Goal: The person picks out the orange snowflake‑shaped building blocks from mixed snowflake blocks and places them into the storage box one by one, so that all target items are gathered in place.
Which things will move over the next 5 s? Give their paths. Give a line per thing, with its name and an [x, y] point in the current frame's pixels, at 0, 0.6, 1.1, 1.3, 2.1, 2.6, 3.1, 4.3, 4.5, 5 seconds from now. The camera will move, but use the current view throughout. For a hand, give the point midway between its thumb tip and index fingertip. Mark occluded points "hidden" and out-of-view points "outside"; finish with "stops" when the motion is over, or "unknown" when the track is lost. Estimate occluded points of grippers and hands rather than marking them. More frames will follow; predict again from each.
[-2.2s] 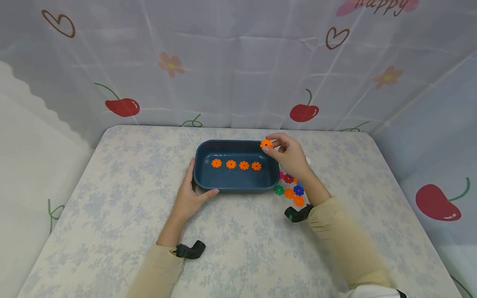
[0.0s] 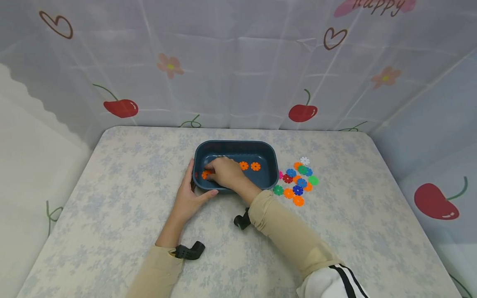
orange snowflake block: [288, 193] [288, 193] [288, 193] [288, 193] [289, 194] [290, 191] [292, 169] [227, 169] [223, 171] [221, 173]
right hand: [206, 171] [225, 158] [282, 172] [290, 184] [291, 196] [290, 192] [291, 169] [226, 169] [223, 171] [220, 174]

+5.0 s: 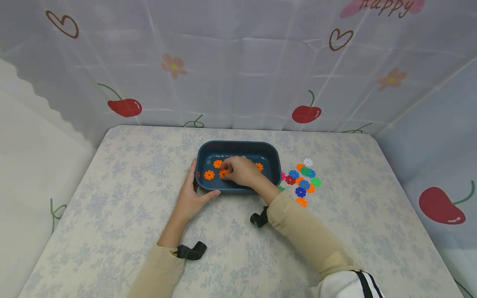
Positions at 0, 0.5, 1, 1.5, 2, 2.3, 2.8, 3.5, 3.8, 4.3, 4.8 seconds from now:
orange snowflake block: [302, 202] [302, 202] [302, 202] [302, 202] [302, 202] [302, 202] [301, 202] [304, 202] [305, 200] [305, 201] [304, 185]
right hand: [223, 175] [221, 175] [220, 177] [234, 162] [288, 170] [299, 192] [303, 203] [304, 205] [303, 204] [303, 204] [302, 185]

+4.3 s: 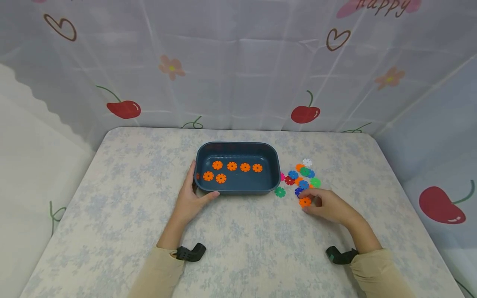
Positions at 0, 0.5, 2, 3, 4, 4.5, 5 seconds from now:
orange snowflake block: [305, 201] [304, 185] [235, 176] stops
right hand: [303, 204] [302, 186] [233, 176] [234, 179] [301, 171] [313, 189] [313, 190]

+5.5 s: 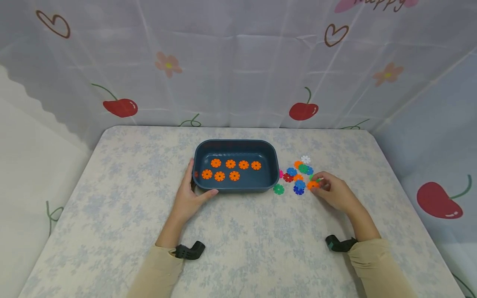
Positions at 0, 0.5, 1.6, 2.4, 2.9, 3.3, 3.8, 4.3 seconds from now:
orange snowflake block: [314, 185] [312, 172] [249, 168] [247, 175] stops
right hand: [314, 185] [311, 172] [249, 169] [246, 177] [245, 177] [246, 179] [249, 162] [288, 140]

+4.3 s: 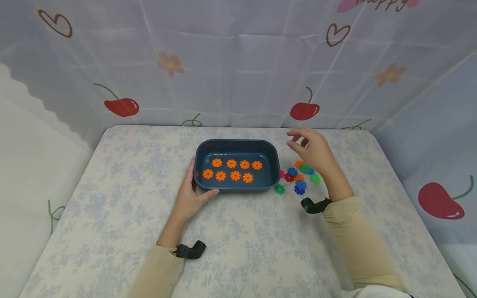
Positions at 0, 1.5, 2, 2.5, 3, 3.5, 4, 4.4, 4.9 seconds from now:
orange snowflake block: [299, 165] [299, 161] [299, 159] [293, 150] [266, 160] [259, 172] [259, 177] stops
right hand: [289, 140] [299, 162] [298, 160] [292, 150] [267, 162] [258, 174] [257, 179] stops

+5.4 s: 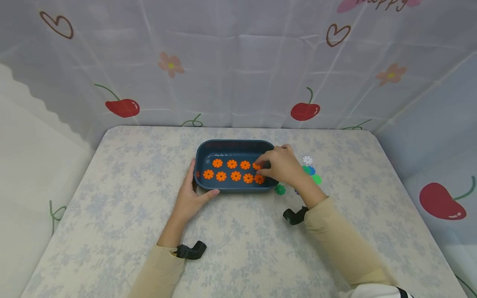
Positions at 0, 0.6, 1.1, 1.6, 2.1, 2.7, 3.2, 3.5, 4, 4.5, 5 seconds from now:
orange snowflake block: [300, 177] [300, 177] [300, 177] [300, 177] [301, 179] [302, 177] [304, 174] [297, 159] [258, 159] [249, 169] [249, 172]
light blue snowflake block: [302, 185] [302, 185] [302, 185] [302, 185] [309, 189] stops
right hand: [258, 170] [293, 160] [302, 176] [302, 176] [304, 178] [303, 178] [305, 174] [297, 160] [258, 160] [249, 170] [249, 172]

